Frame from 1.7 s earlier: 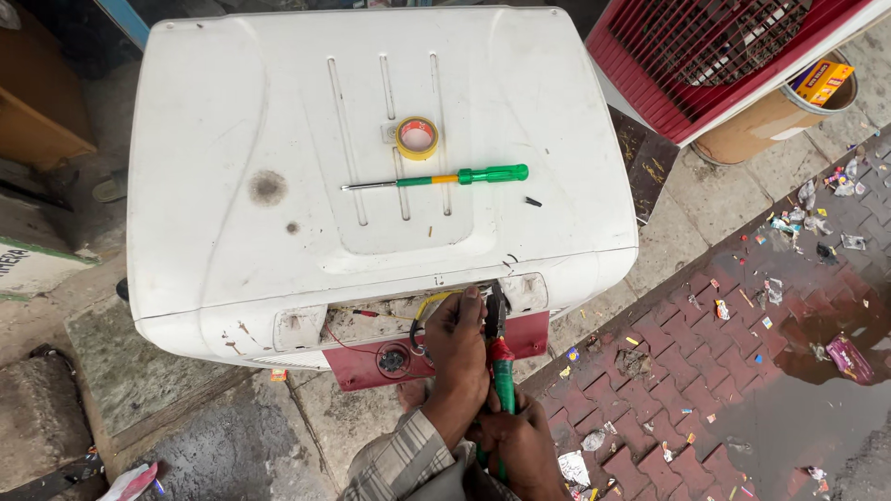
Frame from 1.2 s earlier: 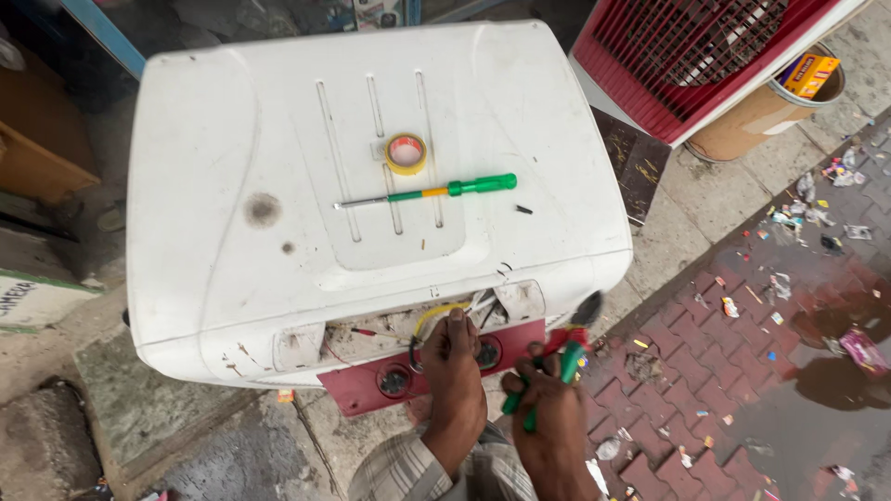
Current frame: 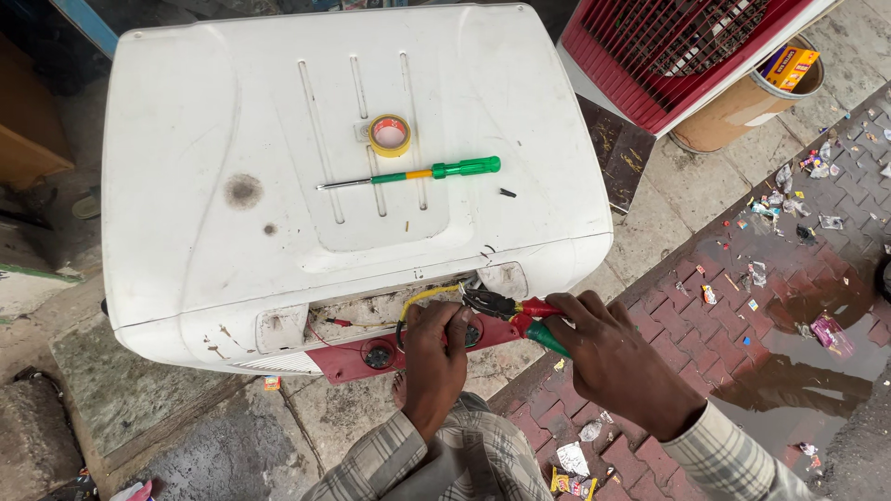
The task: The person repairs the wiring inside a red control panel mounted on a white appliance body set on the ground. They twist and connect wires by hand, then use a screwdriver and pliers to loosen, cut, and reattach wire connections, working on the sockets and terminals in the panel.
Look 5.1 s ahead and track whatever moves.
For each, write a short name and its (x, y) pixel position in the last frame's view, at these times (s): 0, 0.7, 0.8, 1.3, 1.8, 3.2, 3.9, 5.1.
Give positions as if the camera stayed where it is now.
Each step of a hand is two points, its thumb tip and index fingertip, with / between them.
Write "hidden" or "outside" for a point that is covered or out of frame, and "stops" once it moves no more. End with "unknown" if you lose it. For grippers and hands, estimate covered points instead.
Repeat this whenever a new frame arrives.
green and red pliers: (526, 317) (498, 338) (491, 343) (478, 343) (515, 353) (532, 365) (539, 359) (553, 371)
yellow, black and white wires: (440, 291) (436, 290) (435, 289) (430, 288) (444, 289) (472, 295) (476, 291) (461, 292)
left hand: (466, 311)/(464, 314) (459, 288)/(469, 311) (458, 286)/(472, 310) (451, 278)/(457, 304) (440, 296)/(454, 314) (474, 315)/(473, 309) (477, 299)/(470, 301) (478, 311)/(474, 312)
right hand: (581, 358)/(538, 315) (518, 387)/(509, 378) (496, 393)/(493, 387) (460, 406)/(468, 391) (491, 410)/(485, 374) (575, 418)/(544, 371) (575, 400)/(563, 383) (590, 427)/(551, 402)

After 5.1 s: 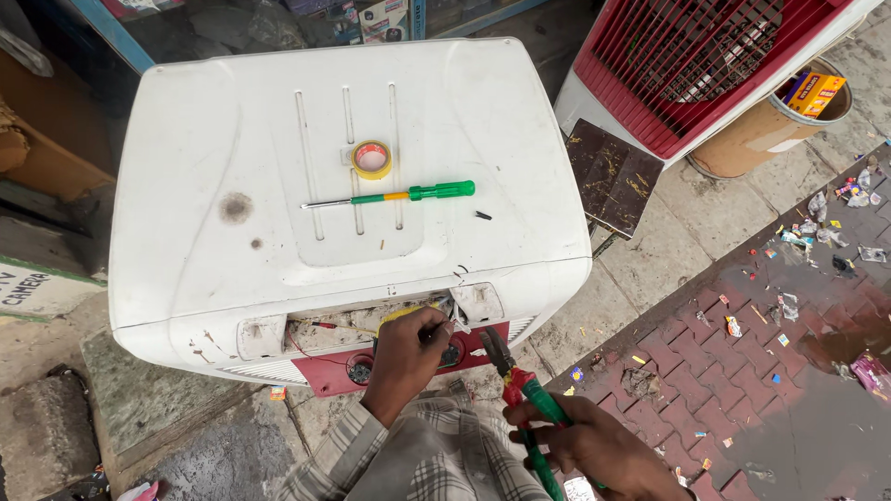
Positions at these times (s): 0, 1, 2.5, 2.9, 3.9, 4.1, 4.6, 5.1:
green and red pliers: (522, 390) (448, 379) (468, 363) (464, 367) (469, 360) (469, 357) (468, 361) (567, 361)
yellow, black and white wires: (434, 308) (430, 299) (445, 298) stops
left hand: (450, 326)/(447, 327) (432, 319)/(434, 315) (426, 335)/(433, 325) (436, 352)/(438, 327) (433, 328)/(444, 322) (436, 327)/(445, 323) (436, 331)/(445, 330) (427, 322)/(429, 321)
right hand: (553, 447)/(520, 420) (466, 441)/(427, 398) (478, 407)/(463, 374) (454, 415)/(452, 392) (475, 427)/(436, 388) (477, 426)/(438, 389) (468, 416)/(451, 389) (544, 414)/(534, 387)

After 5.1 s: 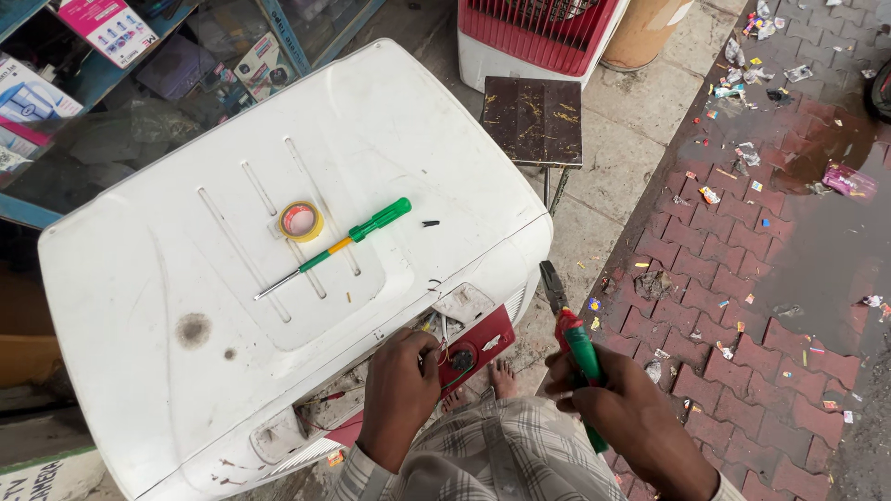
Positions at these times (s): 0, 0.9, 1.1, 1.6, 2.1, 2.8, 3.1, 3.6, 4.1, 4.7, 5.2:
green and red pliers: (572, 334) (472, 203) (528, 224) (580, 348) (540, 376) (521, 365) (524, 366) (523, 369) (523, 366) (512, 364) (508, 366)
yellow, black and white wires: (439, 330) (431, 337) (431, 337) (452, 329) (399, 360) (398, 359) (397, 357) (395, 358) stops
left hand: (431, 354)/(432, 352) (413, 369)/(406, 369) (415, 359)/(406, 362) (478, 310)/(483, 320) (475, 317)/(460, 294) (471, 331)/(469, 312) (468, 332)/(468, 312) (471, 329)/(458, 292) (469, 324)/(465, 320) (472, 325)/(467, 322) (469, 327)/(462, 328)
right hand: (573, 394)/(555, 371) (496, 238)/(499, 223) (538, 277)/(534, 244) (599, 403)/(569, 382) (570, 436)/(536, 399) (544, 411)/(519, 401) (542, 408)/(532, 404) (552, 417)/(522, 405) (542, 413)/(527, 410) (532, 412)/(510, 406) (525, 413)/(507, 409)

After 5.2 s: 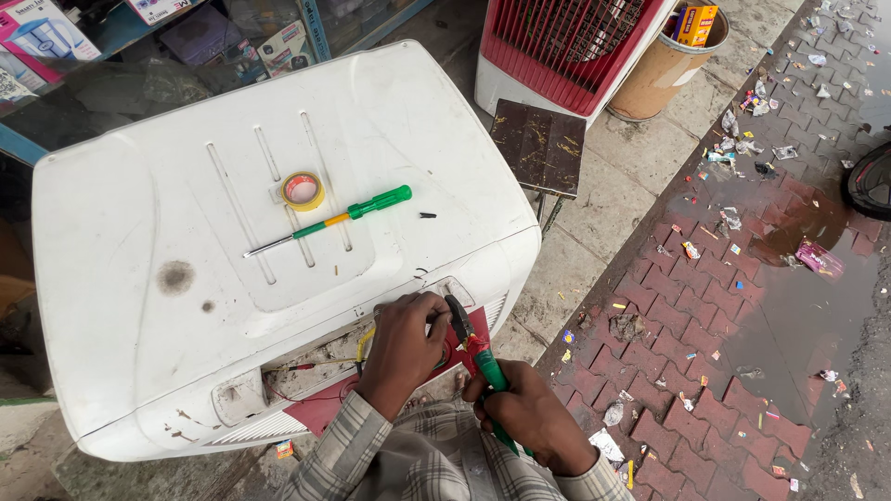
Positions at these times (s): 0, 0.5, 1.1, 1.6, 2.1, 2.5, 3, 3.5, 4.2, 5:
green and red pliers: (480, 356) (476, 353) (472, 346) (471, 239) (453, 202) stops
left hand: (448, 314)/(442, 315) (445, 311)/(443, 309) (443, 302)/(443, 295) (441, 308)/(437, 305) (440, 313)/(439, 311) (451, 320)/(451, 316) (454, 317)/(446, 325) (456, 316)/(447, 322) (457, 325)/(451, 333) (457, 324)/(452, 332)
right hand: (490, 406)/(473, 401) (485, 406)/(469, 397) (453, 390)/(454, 382) (482, 282)/(480, 255) (479, 315)/(455, 282) (480, 322)/(470, 308) (476, 315)/(479, 316) (480, 334)/(483, 307) (483, 326)/(481, 317) (487, 335)/(494, 317)

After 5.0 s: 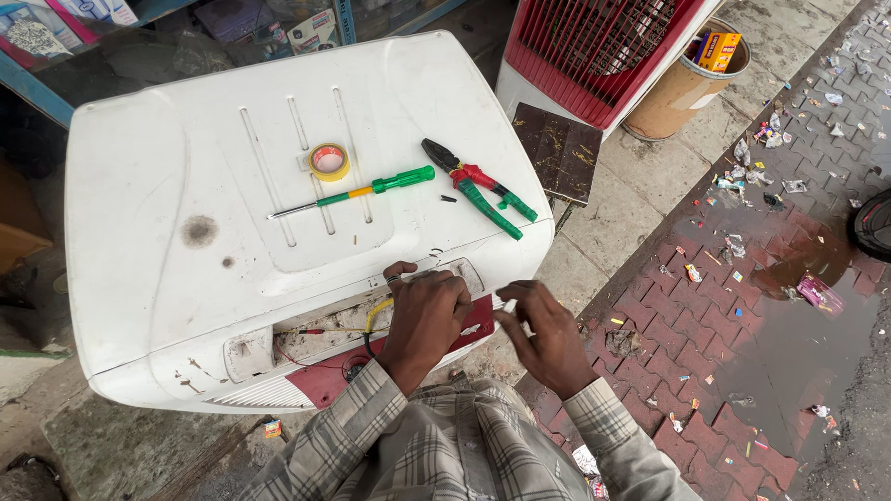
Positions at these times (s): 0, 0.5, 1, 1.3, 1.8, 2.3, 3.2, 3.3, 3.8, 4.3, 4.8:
red control panel: (390, 355) (390, 355) (390, 355) (390, 355) (390, 355) (390, 355) (396, 366) (390, 367) (395, 373) (390, 375) (385, 370)
yellow, black and white wires: (379, 309) (378, 311) (378, 312) (377, 313) (378, 312) (396, 311) stops
left hand: (466, 302)/(461, 308) (466, 310)/(466, 313) (466, 310)/(459, 315) (466, 311)/(459, 316) (465, 309)/(462, 316) (469, 356)/(473, 346) (407, 368)/(412, 361) (403, 373)/(414, 367) (434, 378)/(422, 366) (441, 374)/(433, 361) (440, 372)/(433, 360)
right hand: (495, 313)/(503, 297) (494, 317)/(487, 307) (491, 303)/(494, 320) (509, 297)/(510, 322) (490, 314)/(491, 314) (464, 308)/(458, 321) (459, 314)/(453, 308) (458, 315)/(451, 311) (467, 315)/(459, 314) stops

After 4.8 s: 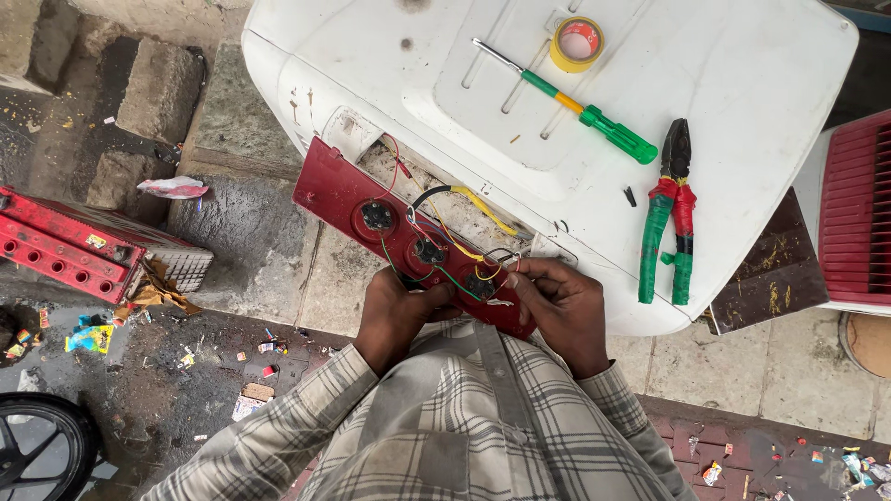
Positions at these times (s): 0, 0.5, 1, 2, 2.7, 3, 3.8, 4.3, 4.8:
red control panel: (416, 244) (417, 246) (410, 252) (422, 256) (407, 262) (413, 244) (461, 198) (464, 199) (442, 203)
yellow, black and white wires: (473, 212) (474, 212) (469, 214) (474, 218) (472, 217) (474, 225) (500, 234) (503, 237) (513, 234)
left hand: (449, 291)/(455, 277) (449, 293)/(456, 275) (447, 296)/(446, 277) (461, 313)/(453, 290) (452, 296)/(404, 267) (466, 293)/(417, 248) (493, 270)/(465, 221) (497, 273)/(469, 224) (500, 250)/(497, 226)
right hand: (517, 281)/(512, 268) (517, 278)/(513, 266) (526, 271)/(520, 266) (499, 266)/(501, 254) (502, 268)/(508, 259) (494, 280)/(496, 269) (505, 259)/(505, 244) (520, 225)/(521, 217) (520, 225)/(521, 216)

